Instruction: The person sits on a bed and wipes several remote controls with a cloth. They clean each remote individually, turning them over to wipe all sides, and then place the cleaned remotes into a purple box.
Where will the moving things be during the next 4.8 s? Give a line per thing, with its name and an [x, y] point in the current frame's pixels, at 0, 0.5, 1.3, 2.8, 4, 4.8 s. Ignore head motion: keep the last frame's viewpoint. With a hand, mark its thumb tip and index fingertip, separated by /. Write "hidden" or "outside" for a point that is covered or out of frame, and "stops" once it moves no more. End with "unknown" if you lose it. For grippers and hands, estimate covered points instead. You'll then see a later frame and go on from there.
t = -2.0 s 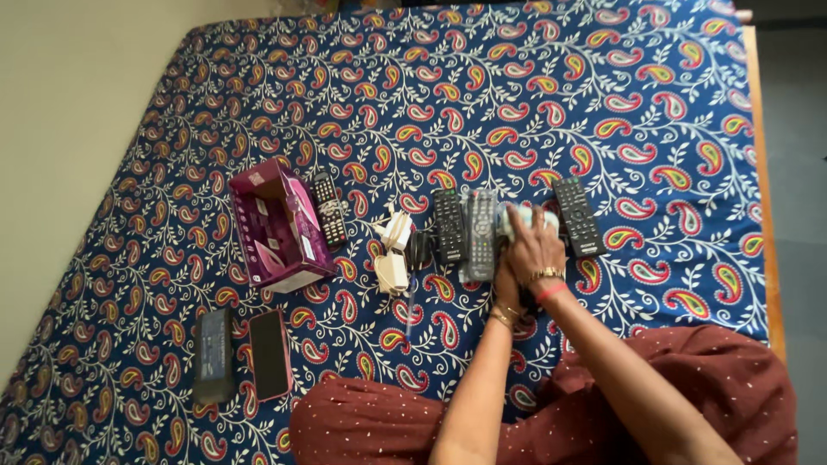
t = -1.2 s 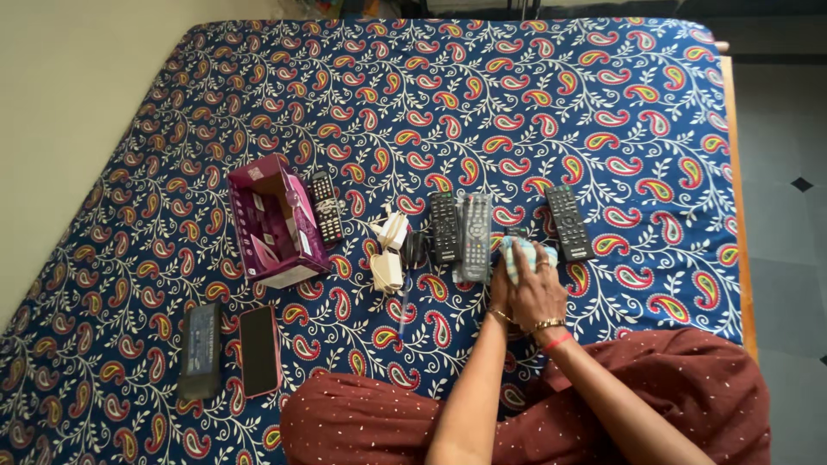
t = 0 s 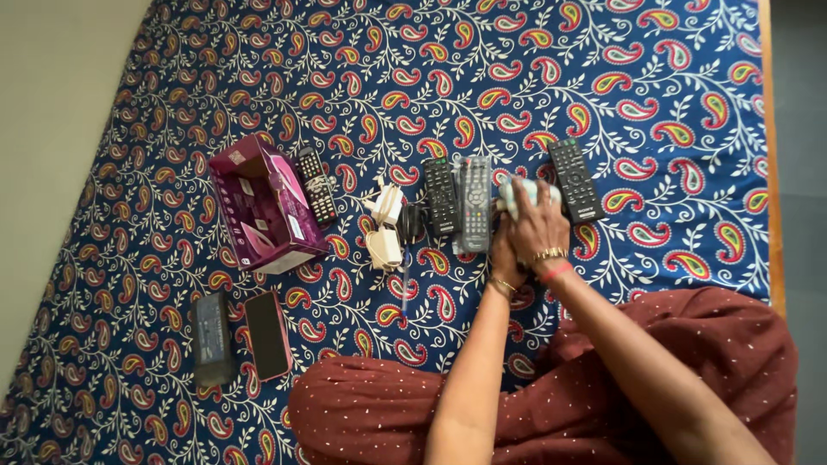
light blue cloth: [523, 195] [526, 190] [520, 174] [531, 221] [530, 212] [506, 212]
right hand: [508, 215]/[513, 178] [514, 215]/[511, 177] [512, 190]/[502, 156] [523, 246]/[512, 208] [523, 240]/[517, 200] [502, 234]/[495, 201]

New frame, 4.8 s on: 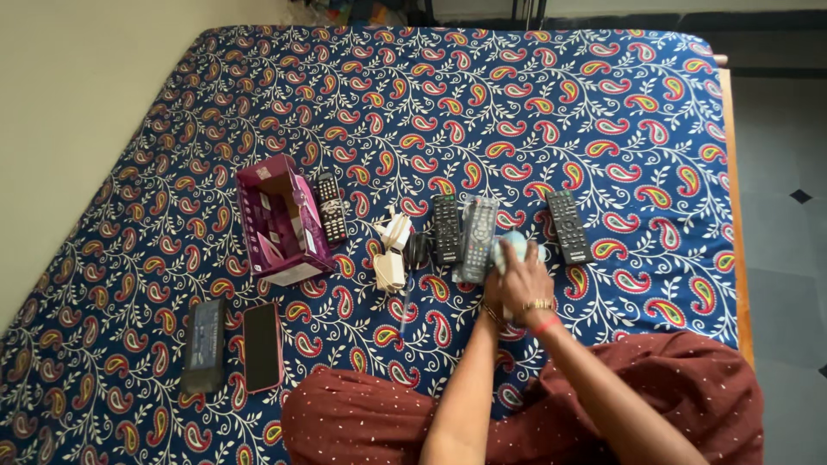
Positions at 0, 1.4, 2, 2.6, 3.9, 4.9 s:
light blue cloth: [512, 249] [508, 260] [505, 229] [504, 232] [557, 250] [520, 235]
black remote control: hidden hidden [508, 272] [508, 275] [512, 258] [518, 250]
right hand: [506, 269]/[502, 238] [490, 280]/[501, 247] [500, 247]/[497, 213] [501, 251]/[496, 219] [559, 248]/[561, 232] [509, 246]/[522, 228]

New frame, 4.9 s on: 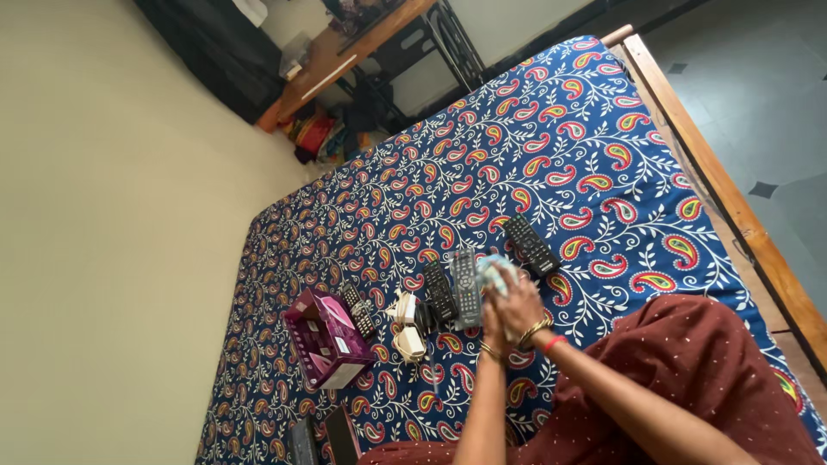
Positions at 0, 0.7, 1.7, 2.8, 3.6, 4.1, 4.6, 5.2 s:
light blue cloth: [495, 273] [488, 280] [511, 260] [497, 281] [497, 286] [504, 274] [530, 252] [516, 277]
black remote control: [498, 287] [487, 286] [508, 298] [494, 273] [495, 276] [503, 281] [521, 295] [502, 264]
left hand: [488, 285]/[513, 275] [476, 282]/[480, 265] [497, 286]/[493, 276] [481, 281]/[472, 257] [478, 282]/[473, 261] [487, 280]/[484, 265] [509, 286]/[512, 272] [489, 266]/[489, 250]
right hand: [489, 287]/[495, 266] [485, 293]/[492, 265] [506, 262]/[512, 247] [495, 289]/[497, 270] [493, 294]/[496, 275] [498, 284]/[502, 268] [526, 252]/[530, 242] [512, 278]/[515, 268]

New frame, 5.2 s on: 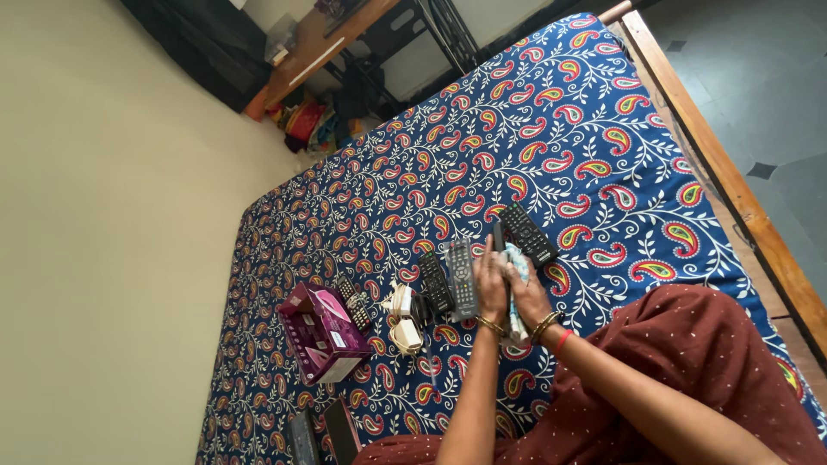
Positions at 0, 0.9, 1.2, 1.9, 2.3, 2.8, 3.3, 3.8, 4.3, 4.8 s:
light blue cloth: [516, 265] [506, 261] [521, 255] [510, 256] [521, 250] [496, 266] [524, 247] [507, 260] [490, 237] [488, 227]
black remote control: [501, 252] [490, 249] [504, 254] [496, 254] [506, 260] [482, 262] [514, 275] [488, 252] [486, 259] [484, 261]
left hand: [488, 254]/[487, 238] [493, 254]/[489, 242] [505, 263]/[496, 248] [499, 259]/[501, 250] [508, 265]/[500, 253] [486, 264]/[490, 255] [513, 281]/[504, 269] [492, 258]/[483, 249] [485, 258]/[484, 249] [479, 257]/[478, 246]
right hand: [511, 266]/[515, 255] [506, 263]/[505, 255] [519, 258]/[527, 251] [508, 262]/[509, 254] [519, 249]/[527, 243] [492, 269]/[498, 254] [521, 240]/[526, 232] [504, 268]/[511, 256] [485, 234]/[494, 230] [479, 225]/[489, 212]

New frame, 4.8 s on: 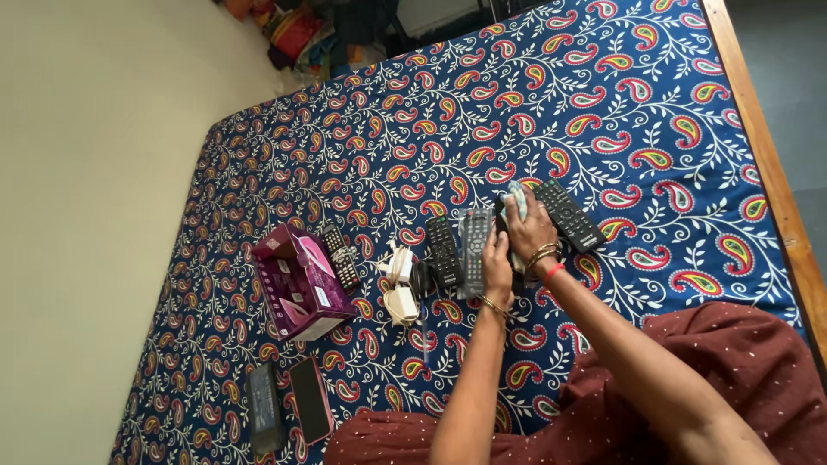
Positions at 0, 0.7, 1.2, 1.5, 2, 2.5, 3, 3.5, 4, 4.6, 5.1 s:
light blue cloth: [517, 201] [526, 209] [510, 250] [560, 177] [556, 197] [536, 240] [535, 231] [529, 222] [539, 246] [525, 207] [532, 262]
black Sony remote control: [569, 217] [569, 217] [569, 217] [569, 217] [555, 215] [551, 230] [548, 244] [544, 257] stops
left hand: [500, 232]/[497, 220] [507, 249]/[506, 238] [484, 234]/[494, 228] [499, 222]/[507, 216] [524, 225]/[519, 206] [521, 244]/[548, 231] [519, 245]/[545, 232] [526, 245]/[552, 233] [525, 247]/[548, 236] [526, 244]/[555, 234] [539, 249]/[554, 237]
right hand: [509, 198]/[520, 185] [519, 207]/[527, 192] [502, 257]/[504, 231] [551, 192]/[559, 162] [541, 223]/[558, 177] [531, 268]/[522, 228] [524, 251]/[513, 219] [524, 239]/[517, 208] [544, 274]/[525, 240] [529, 221]/[519, 194] [535, 282]/[514, 252]

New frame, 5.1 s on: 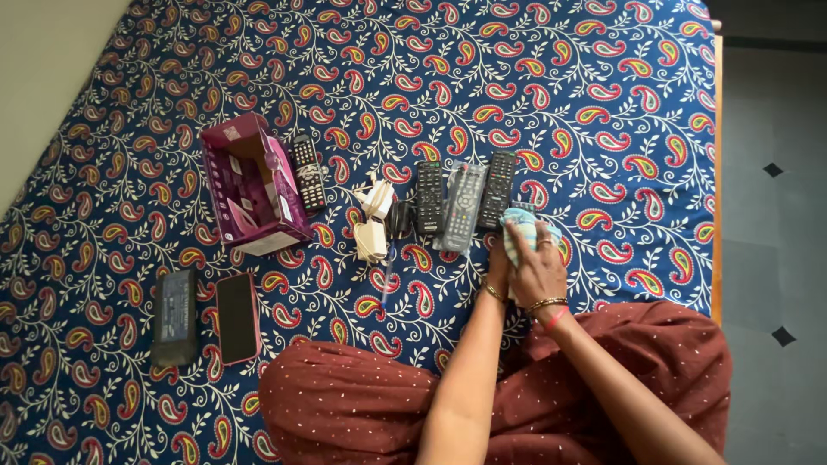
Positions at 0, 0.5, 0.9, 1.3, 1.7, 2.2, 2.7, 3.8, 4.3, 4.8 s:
light blue cloth: [522, 232] [525, 179] [523, 233] [522, 203] [523, 203] [522, 250] [518, 191] [513, 191] [519, 249] [525, 268]
black Sony remote control: [525, 234] [525, 235] [521, 238] [516, 242] [516, 243] [514, 242] [514, 242] [510, 241] stops
left hand: [514, 225]/[530, 219] [509, 218]/[531, 214] [509, 230]/[524, 223] [501, 224]/[527, 218] [503, 226]/[527, 219] [501, 226]/[537, 228] stops
right hand: [517, 253]/[509, 219] [523, 196]/[524, 164] [522, 260]/[510, 219] [507, 224]/[512, 188] [513, 223]/[509, 190] [519, 269]/[510, 234] [513, 205]/[508, 178] [509, 206]/[505, 177] [515, 281]/[504, 244] [525, 288]/[518, 253]

